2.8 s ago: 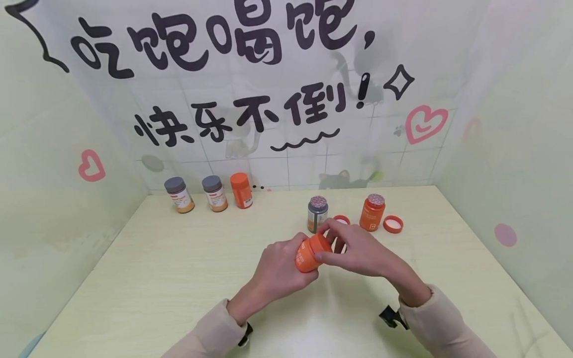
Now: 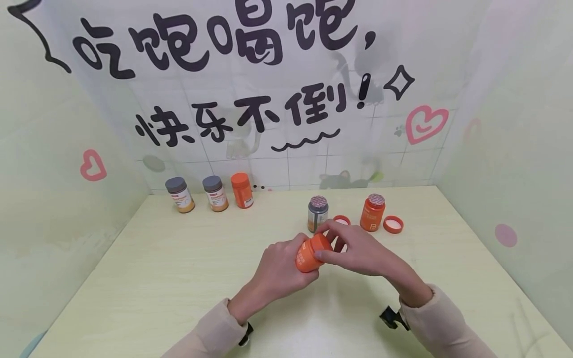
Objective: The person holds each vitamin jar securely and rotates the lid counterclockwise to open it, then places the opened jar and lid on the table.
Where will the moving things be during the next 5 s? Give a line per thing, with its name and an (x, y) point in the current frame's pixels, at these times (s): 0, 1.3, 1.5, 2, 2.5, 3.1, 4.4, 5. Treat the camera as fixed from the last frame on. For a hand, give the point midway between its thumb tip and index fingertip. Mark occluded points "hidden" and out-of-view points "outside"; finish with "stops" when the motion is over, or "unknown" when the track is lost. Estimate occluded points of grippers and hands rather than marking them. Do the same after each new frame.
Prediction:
orange vitamin jar: (307, 258) (308, 258) (307, 258) (307, 258) (307, 259) (307, 258) (292, 231) (267, 207)
orange jar lid: (321, 246) (323, 247) (322, 247) (322, 246) (323, 247) (322, 246) (332, 238) (331, 238)
left hand: (307, 258) (306, 259) (307, 259) (306, 259) (306, 260) (307, 259) (296, 234) (263, 200)

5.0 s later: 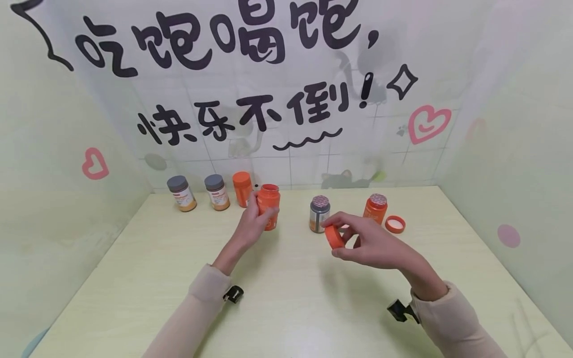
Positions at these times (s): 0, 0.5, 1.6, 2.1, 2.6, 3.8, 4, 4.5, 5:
orange vitamin jar: (269, 206) (263, 214) (266, 218) stops
orange jar lid: (334, 238) (332, 238) (316, 237) (296, 226) (286, 224) (293, 225) stops
left hand: (265, 199) (258, 207) (249, 214) (224, 201) (207, 191) (166, 190) (160, 193) (168, 188) (173, 189)
right hand: (319, 241) (319, 241) (300, 237) (281, 227) (276, 222) (280, 248) (290, 264) (300, 265) (302, 263)

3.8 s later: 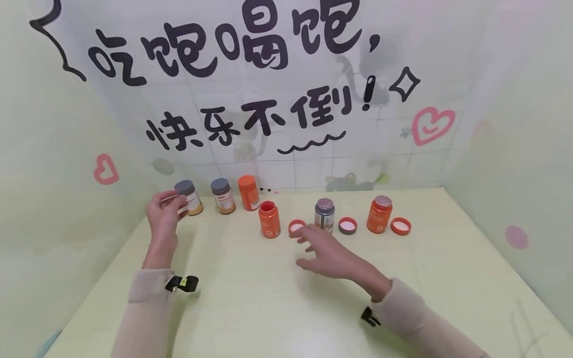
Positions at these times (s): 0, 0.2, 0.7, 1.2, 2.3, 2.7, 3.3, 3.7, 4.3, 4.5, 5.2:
gray vitamin jar with white label: (192, 203) (192, 203) (193, 203) (192, 204) (230, 218) (263, 231) (306, 251) (318, 265) (322, 272) (322, 272) (323, 277)
gray jar lid with orange inside: (184, 187) (184, 187) (185, 188) (185, 190) (231, 196) (268, 210) (317, 237) (330, 250) (336, 257) stops
left hand: (174, 194) (168, 197) (175, 192) (180, 192) (232, 203) (269, 221) (310, 247) (317, 262) (319, 267) (322, 268) (326, 273)
right hand: (285, 250) (295, 265) (305, 267) (307, 265) (308, 262) (307, 260) (317, 240) (317, 254) (325, 260) stops

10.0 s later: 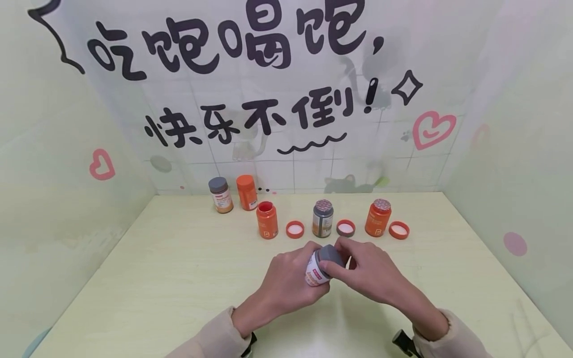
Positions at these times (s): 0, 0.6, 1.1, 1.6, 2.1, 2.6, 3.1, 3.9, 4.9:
gray vitamin jar with white label: (316, 271) (316, 271) (316, 271) (317, 271) (317, 271) (317, 271) (318, 272) (319, 265) (370, 248)
gray jar lid with orange inside: (330, 258) (330, 258) (330, 257) (331, 258) (331, 257) (332, 257) (332, 259) (344, 252) (415, 222)
left hand: (318, 267) (318, 267) (317, 268) (318, 267) (318, 268) (318, 267) (319, 270) (320, 265) (368, 237)
right hand: (319, 265) (316, 260) (321, 264) (317, 261) (322, 264) (318, 258) (321, 263) (331, 255) (399, 222)

